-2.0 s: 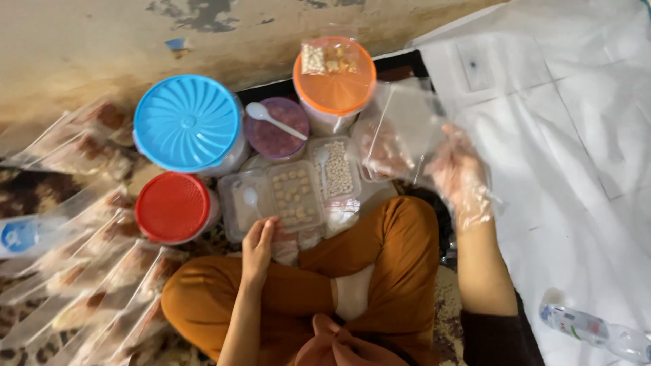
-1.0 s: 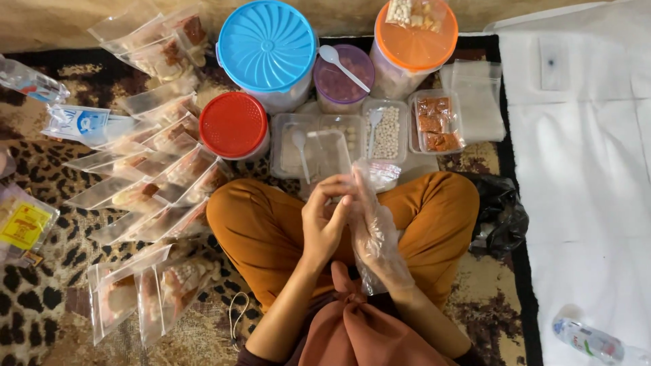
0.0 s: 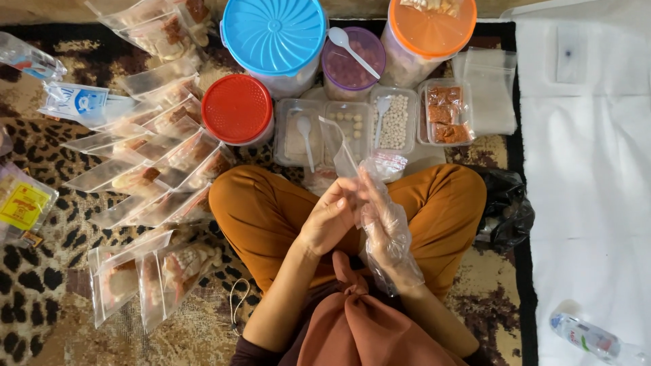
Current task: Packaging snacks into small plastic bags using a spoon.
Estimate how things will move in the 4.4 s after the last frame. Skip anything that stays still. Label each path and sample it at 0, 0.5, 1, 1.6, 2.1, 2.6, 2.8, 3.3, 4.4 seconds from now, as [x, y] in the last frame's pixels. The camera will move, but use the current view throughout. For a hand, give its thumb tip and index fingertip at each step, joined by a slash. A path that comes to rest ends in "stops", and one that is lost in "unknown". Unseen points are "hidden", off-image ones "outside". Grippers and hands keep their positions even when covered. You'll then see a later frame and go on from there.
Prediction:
clear zip bag: [343, 155] [341, 162] [331, 150] [359, 180] [336, 120] [365, 146] [357, 147] [396, 195] [382, 237]
left hand: [344, 201]/[354, 188] [353, 194]/[355, 193] [361, 213]/[356, 215] [350, 215]/[347, 218] [355, 193]/[349, 200] [359, 209]/[353, 215] [369, 220]/[360, 225] [393, 259]/[385, 260] [354, 230]/[330, 152]
right hand: [369, 205]/[363, 168] [360, 203]/[357, 177] [354, 213]/[351, 194] [361, 214]/[361, 210] [376, 181]/[376, 185] [362, 212]/[357, 187] [372, 197]/[372, 166] [393, 143]/[376, 135] [351, 183]/[344, 178]

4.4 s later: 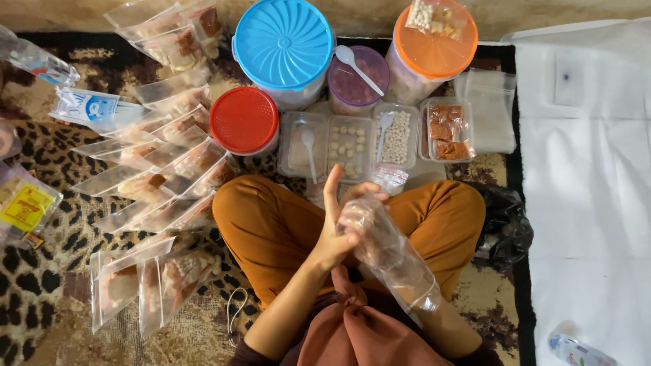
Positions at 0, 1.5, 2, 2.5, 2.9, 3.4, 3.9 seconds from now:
clear zip bag: [384, 249] [346, 157] [332, 152] [331, 140] [322, 141] [325, 140] [331, 141]
left hand: [358, 240]/[336, 164] [351, 217]/[343, 168] [358, 197]/[342, 166] [337, 179]/[324, 156] [340, 176]/[329, 156] [320, 173]/[323, 154] [326, 173]/[327, 155]
right hand: [355, 195]/[348, 189] [329, 189]/[326, 175] [324, 201]/[318, 187] [319, 203]/[311, 188] [390, 222]/[379, 218] [506, 240]/[503, 231] [478, 216]/[479, 219]

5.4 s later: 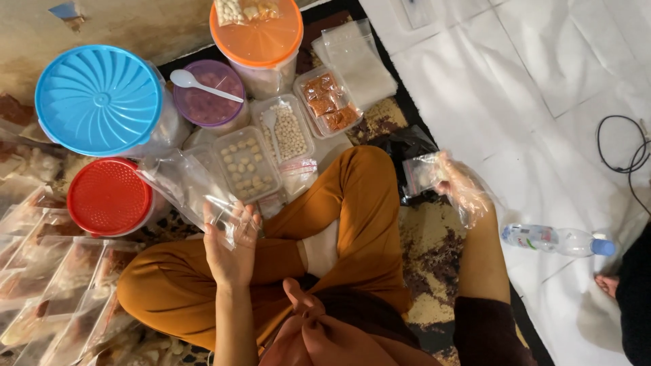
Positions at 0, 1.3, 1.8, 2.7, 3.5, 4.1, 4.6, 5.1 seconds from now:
clear zip bag: [191, 189] [214, 195] [209, 198] [231, 241] [161, 227] [176, 232] [180, 228] [185, 226]
small packet of pale snacks: [423, 173] [251, 241] [224, 233] [203, 245] [129, 218] [151, 208] [152, 209] [156, 205]
clear rectangular lid: [246, 165] [246, 165] [246, 165] [246, 165] [246, 165] [246, 168] [94, 115] [100, 116]
left hand: [204, 224]/[206, 201] [210, 225]/[228, 198] [220, 223]/[226, 201] [156, 231]/[174, 200] [73, 238]/[114, 205] [100, 214]/[134, 197] [100, 214]/[137, 191] [104, 205]/[146, 184]
right hand: [442, 153]/[433, 167] [253, 241]/[267, 249] [250, 251]/[227, 236] [237, 273]/[215, 266] [264, 200]/[257, 192] [264, 211]/[256, 205] [113, 164]/[116, 158] [211, 108]/[202, 91]

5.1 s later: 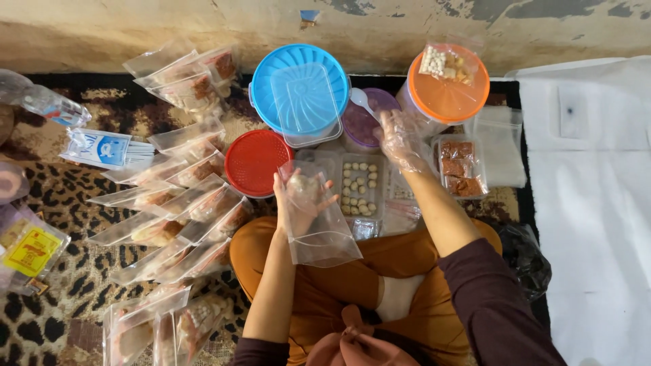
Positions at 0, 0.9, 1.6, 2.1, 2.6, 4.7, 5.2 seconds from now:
clear zip bag: [315, 218] [316, 218] [319, 210] [323, 209] [331, 214] [460, 218] [456, 219]
small packet of pale snacks: [303, 189] [302, 189] [304, 187] [309, 191] [319, 191] [425, 214] [413, 216]
white plastic spoon: [370, 109] [371, 167] [380, 214] [367, 173] [365, 183] stops
left hand: [273, 172]/[301, 168] [275, 173]/[299, 170] [277, 171]/[301, 174] [280, 177]/[305, 178] [289, 177]/[315, 179] [510, 354]/[528, 345] [424, 330]/[437, 317]
right hand: [375, 130]/[378, 115] [376, 173]/[369, 160] [408, 207]/[397, 185] [389, 198]/[377, 174] [385, 195]/[379, 172] [476, 199]/[469, 198] [463, 204]/[458, 199]

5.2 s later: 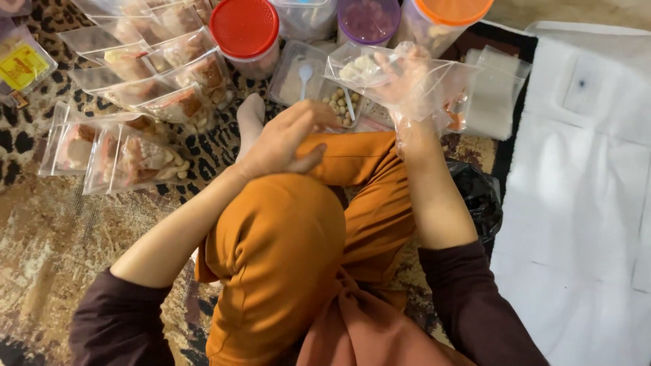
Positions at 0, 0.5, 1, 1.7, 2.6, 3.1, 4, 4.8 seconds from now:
clear zip bag: [402, 83] [407, 97] [384, 104] [309, 83] [293, 94] [284, 94] [289, 84] [288, 87]
small packet of pale snacks: [360, 69] [365, 84] [353, 83] [297, 50] [281, 65] [278, 56] stops
white plastic spoon: [348, 102] [348, 102] [348, 102] [348, 102] [348, 102] [348, 102] [359, 124] [350, 98]
left hand: [323, 143]/[337, 126] [262, 108]/[268, 102] [243, 60]/[247, 49] [269, 45]/[298, 40] [264, 49]/[281, 50] [243, 48]/[271, 38] [256, 42]/[281, 50] [251, 40]/[283, 46]
right hand: [412, 66]/[408, 58] [415, 79]/[413, 77] [403, 75]/[404, 77] [326, 57]/[331, 58] [266, 96]/[300, 45] [342, 81]/[345, 73] [358, 117]/[360, 112] [350, 83]/[344, 76]

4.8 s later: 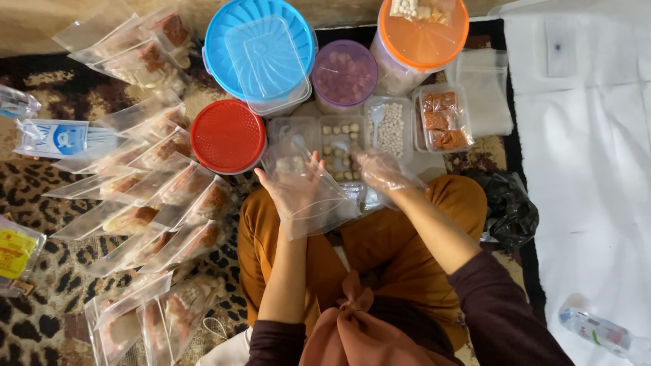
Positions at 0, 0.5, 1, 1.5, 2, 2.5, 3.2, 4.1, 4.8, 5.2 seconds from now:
clear zip bag: [308, 193] [305, 193] [304, 195] [308, 193] [310, 191] [313, 188] [310, 185] [314, 179] [322, 176] [325, 182]
small packet of pale snacks: [291, 167] [290, 163] [290, 162] [292, 161] [294, 161] [292, 161] [293, 160] [298, 168] [304, 169] [309, 173]
white plastic spoon: [351, 150] [364, 154] [359, 174] [361, 171] [365, 143] [357, 149] [353, 180] [370, 172] [376, 197] [351, 185]
round cream snack ball: hidden hidden hidden hidden hidden hidden hidden [349, 172] [356, 199] [316, 174]
left hand: [256, 167]/[285, 154] [258, 168]/[287, 155] [258, 168]/[286, 154] [260, 165]/[288, 152] [262, 164]/[288, 154] [261, 165]/[289, 154] [264, 162]/[287, 160] [277, 160]/[297, 159] [282, 157]/[305, 159] [289, 162]/[316, 161]
right hand: [359, 155]/[348, 148] [365, 159]/[358, 153] [375, 181]/[371, 175] [368, 176]/[365, 172] [377, 166]/[369, 160] [372, 165]/[366, 156] [369, 174]/[371, 178] [388, 172]/[380, 168] [401, 194]/[396, 192] [375, 196]/[388, 194]

